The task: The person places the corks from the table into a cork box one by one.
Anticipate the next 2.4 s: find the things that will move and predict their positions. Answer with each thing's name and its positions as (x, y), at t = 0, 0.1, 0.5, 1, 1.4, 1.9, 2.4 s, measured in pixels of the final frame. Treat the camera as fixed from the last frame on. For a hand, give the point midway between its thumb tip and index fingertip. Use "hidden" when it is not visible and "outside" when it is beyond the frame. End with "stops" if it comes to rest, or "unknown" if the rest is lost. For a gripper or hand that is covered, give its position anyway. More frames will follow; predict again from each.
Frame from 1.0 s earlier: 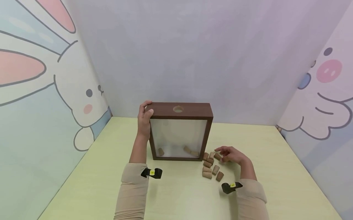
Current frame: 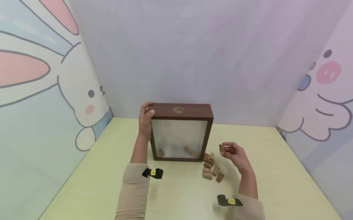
brown cork: (222, 148) (222, 147) (219, 139) (218, 128) (215, 121) (205, 114) (195, 109)
right hand: (224, 150) (224, 149) (221, 142) (221, 130) (217, 122) (207, 116) (194, 110)

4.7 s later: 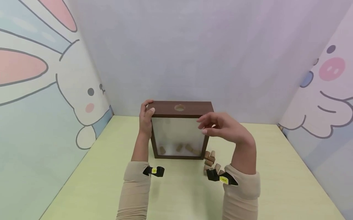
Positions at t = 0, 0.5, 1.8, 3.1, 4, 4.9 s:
brown cork: (221, 172) (221, 172) (221, 172) (225, 172) (222, 145) (217, 125)
right hand: (202, 128) (215, 143) (226, 173) (227, 174) (226, 146) (220, 125)

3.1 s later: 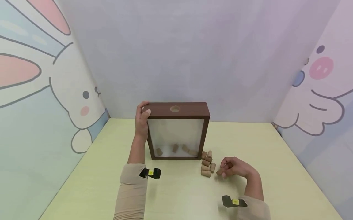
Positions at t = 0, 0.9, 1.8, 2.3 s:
brown cork: (221, 172) (218, 144) (211, 125) (208, 112)
right hand: (224, 173) (222, 146) (215, 125) (211, 112)

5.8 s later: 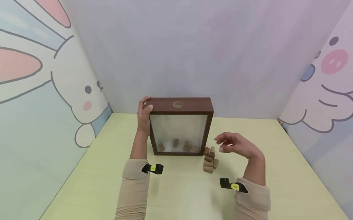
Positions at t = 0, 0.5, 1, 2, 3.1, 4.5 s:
tan cork: (215, 163) (215, 163) (215, 163) (219, 165) (217, 166) (207, 128)
right hand: (219, 148) (220, 156) (220, 160) (220, 167) (220, 167) (209, 129)

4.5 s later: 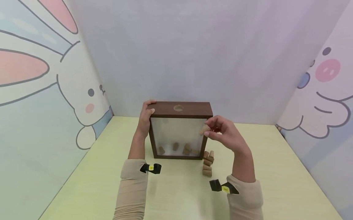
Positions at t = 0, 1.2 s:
tan cork: (205, 130) (191, 99)
right hand: (207, 131) (192, 98)

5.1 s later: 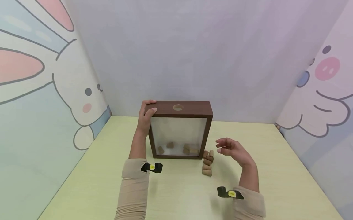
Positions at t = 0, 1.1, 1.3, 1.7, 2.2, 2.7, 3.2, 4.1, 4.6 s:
light tan cork: (211, 153) (211, 153) (211, 153) (212, 154) (212, 155) (212, 153) (215, 150) (215, 144) (215, 133)
tan cork: (207, 172) (207, 172) (207, 172) (207, 172) (206, 177) stops
right hand: (218, 148) (213, 154) (213, 155) (214, 155) (214, 155) (215, 154) (218, 152) (216, 144) (217, 134)

